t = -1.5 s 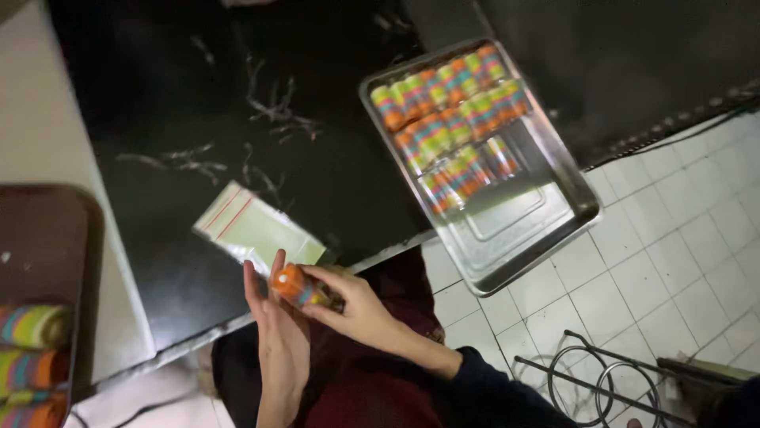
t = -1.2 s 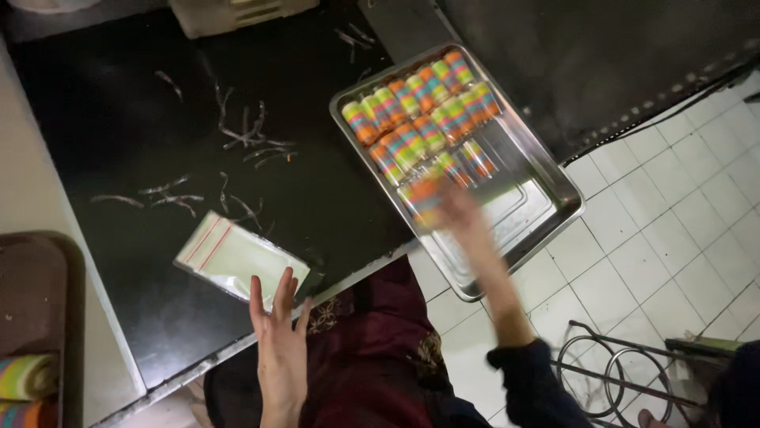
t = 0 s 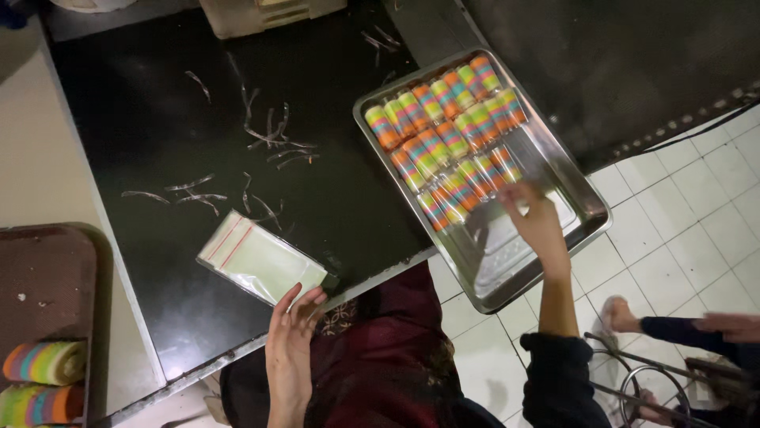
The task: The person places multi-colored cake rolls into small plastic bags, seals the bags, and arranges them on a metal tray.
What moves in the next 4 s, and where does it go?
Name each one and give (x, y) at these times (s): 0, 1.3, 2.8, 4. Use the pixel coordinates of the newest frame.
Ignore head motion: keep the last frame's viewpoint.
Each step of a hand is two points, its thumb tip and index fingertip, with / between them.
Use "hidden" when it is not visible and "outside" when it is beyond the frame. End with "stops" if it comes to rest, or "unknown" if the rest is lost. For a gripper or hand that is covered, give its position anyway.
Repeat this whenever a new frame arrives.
clear plastic bag: hidden (275, 273) (315, 339) (314, 344)
left hand: (286, 311)/(301, 285) (293, 303)/(285, 290) (303, 304)/(313, 291) (297, 335)/(283, 291)
right hand: (501, 202)/(501, 192) (317, 308)/(305, 301) (313, 326)/(301, 320) (348, 187)/(344, 191)

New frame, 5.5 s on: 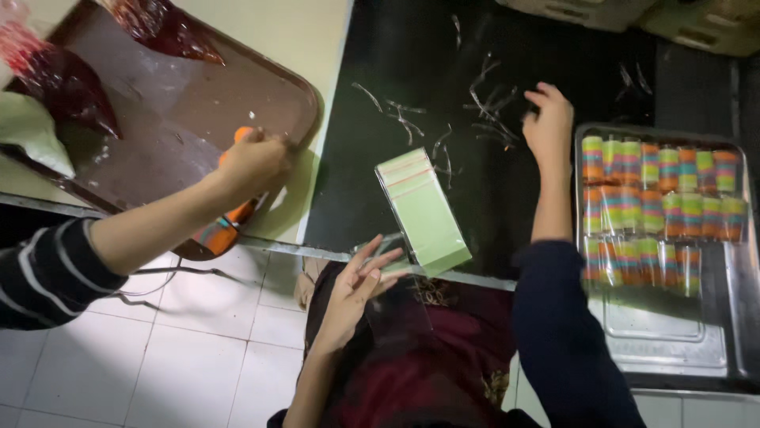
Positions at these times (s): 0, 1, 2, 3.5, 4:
rainbow cake roll: hidden (260, 142) (261, 145) (372, 287) (370, 306)
clear plastic bag: (389, 283) (385, 274) (327, 277) (393, 279) (385, 291)
thin adhesive backing strip: (513, 105) (485, 89) hidden hidden hidden
left hand: (377, 268)/(380, 236) (370, 273)/(374, 240) (318, 277)/(312, 242) (357, 254)/(379, 229) (365, 270)/(378, 233)
right hand: (532, 110)/(524, 88) (489, 89)/(484, 78) (258, 152)/(252, 116) (391, 294)/(359, 272) (407, 370)/(364, 300)

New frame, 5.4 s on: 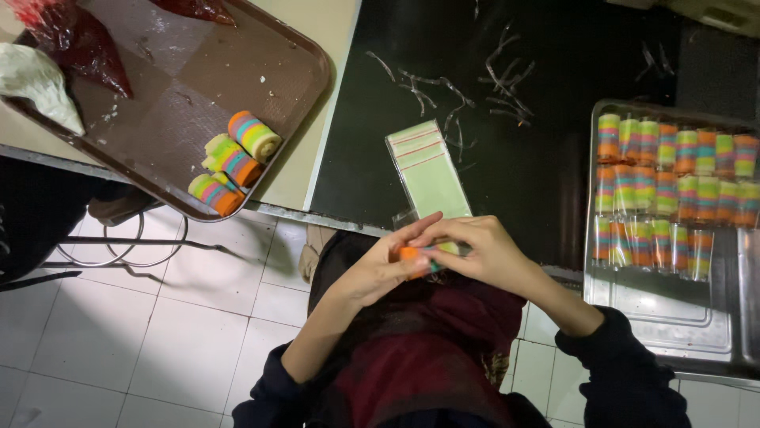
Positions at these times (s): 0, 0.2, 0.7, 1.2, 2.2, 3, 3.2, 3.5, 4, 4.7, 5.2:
rainbow cake roll: (429, 253) (432, 250) (419, 239) (433, 226) (442, 234) (437, 227) (442, 223) (444, 213) (534, 231) (759, 259) (750, 258)
clear plastic bag: (425, 247) (430, 246) (419, 235) (435, 230) (444, 236) (441, 231) (448, 225) (447, 218) (534, 231) (759, 259) (750, 258)
left hand: (425, 256)/(438, 218) (431, 256)/(438, 218) (402, 215)/(434, 210) (403, 237)/(416, 175) (411, 254)/(452, 198) (458, 259)/(444, 197) (456, 255)/(444, 199) (453, 241)/(440, 200) (449, 227)/(442, 187) (378, 203)/(386, 197) (367, 206)/(377, 215)
right hand: (423, 255)/(417, 243) (439, 234)/(429, 223) (425, 248)/(422, 225) (421, 244)/(439, 214) (432, 256)/(438, 219) (435, 252)/(446, 216) (446, 245)/(463, 208) (450, 235)/(459, 215) (520, 249)/(520, 225) (709, 266)/(745, 260) (441, 244)/(444, 226)

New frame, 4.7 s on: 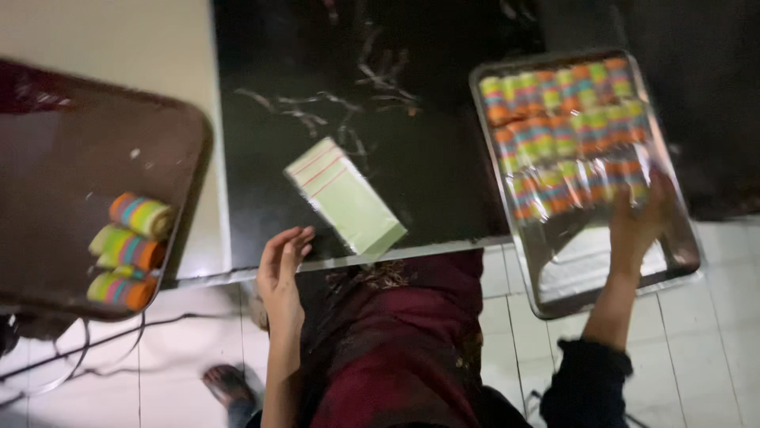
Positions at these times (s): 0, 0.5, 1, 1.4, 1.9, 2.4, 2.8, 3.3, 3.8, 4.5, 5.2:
clear plastic bag: hidden (350, 202) (347, 200) (350, 201) (383, 250) (395, 274) (391, 292) (337, 260) (351, 262) (382, 282) (376, 273)
left hand: (289, 245)/(298, 234) (283, 249)/(297, 254) (303, 247)/(316, 247) (325, 248)/(334, 241) (369, 249)/(386, 246) (379, 254)/(382, 251) (385, 285)/(393, 283) (331, 270)/(342, 264) (350, 272)/(340, 240) (380, 292)/(377, 249) (371, 275)/(382, 254)
right hand: (620, 188)/(646, 173) (376, 254)/(373, 236) (376, 243)/(367, 233) (374, 242)/(372, 237) (388, 274)/(397, 274) (414, 249)/(402, 238) (392, 264)/(378, 239) (375, 251)/(366, 221) (386, 248)/(381, 240) (375, 248)/(373, 247) (385, 268)/(381, 262)

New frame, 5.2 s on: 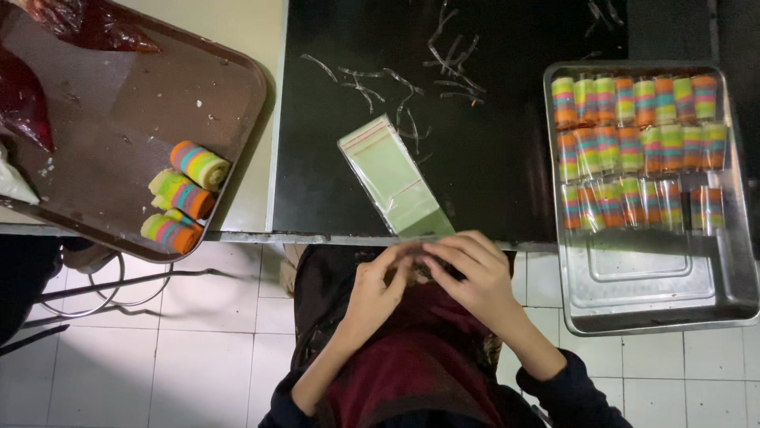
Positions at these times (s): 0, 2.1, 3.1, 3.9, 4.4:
rainbow cake roll: (198, 165) (198, 165) (201, 162) (197, 140) (344, 133)
clear plastic bag: (418, 259) (324, 255) (305, 258) (281, 247) (335, 188)
left hand: (411, 260)/(425, 242) (309, 257)/(308, 231) (293, 262)/(289, 240) (272, 260)/(271, 242) (325, 196)/(295, 166)
right hand: (428, 255)/(426, 248) (414, 21)/(408, 14) (199, 167)/(189, 131) (197, 139)/(189, 121) (355, 127)/(338, 111)

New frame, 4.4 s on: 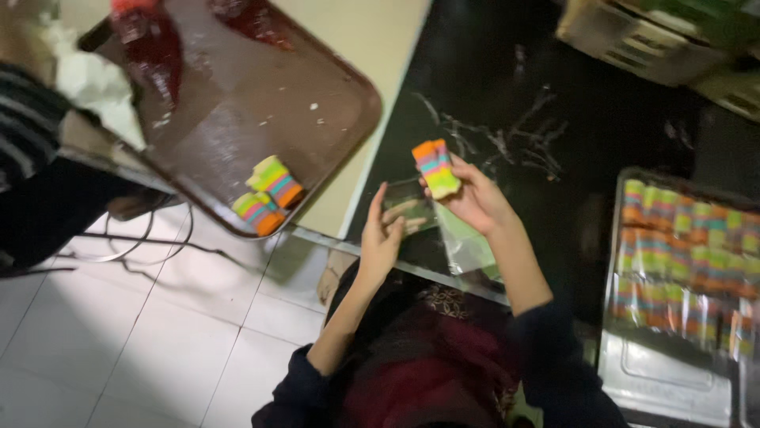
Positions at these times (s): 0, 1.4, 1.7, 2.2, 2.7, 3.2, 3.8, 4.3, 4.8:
rainbow cake roll: (436, 169) (479, 239) (474, 242) (484, 240) (481, 239) (485, 240) (485, 243) (484, 252) (492, 256)
clear plastic bag: (411, 214) (484, 210) stops
left hand: (401, 219)/(381, 184) (466, 234)/(464, 226) (463, 233)/(460, 226) (462, 243)/(452, 226) (467, 246)/(449, 223) (476, 248)/(458, 224) (464, 248)/(453, 227) (475, 255)/(456, 231) (471, 244)/(472, 230)
right hand: (451, 167)/(434, 147) (488, 248)/(483, 237) (480, 253)/(475, 236) (488, 254)/(488, 229) (474, 258)/(492, 221) (482, 256)/(497, 220) (503, 255)/(497, 222) (475, 272)/(495, 236) (505, 263)/(494, 246)

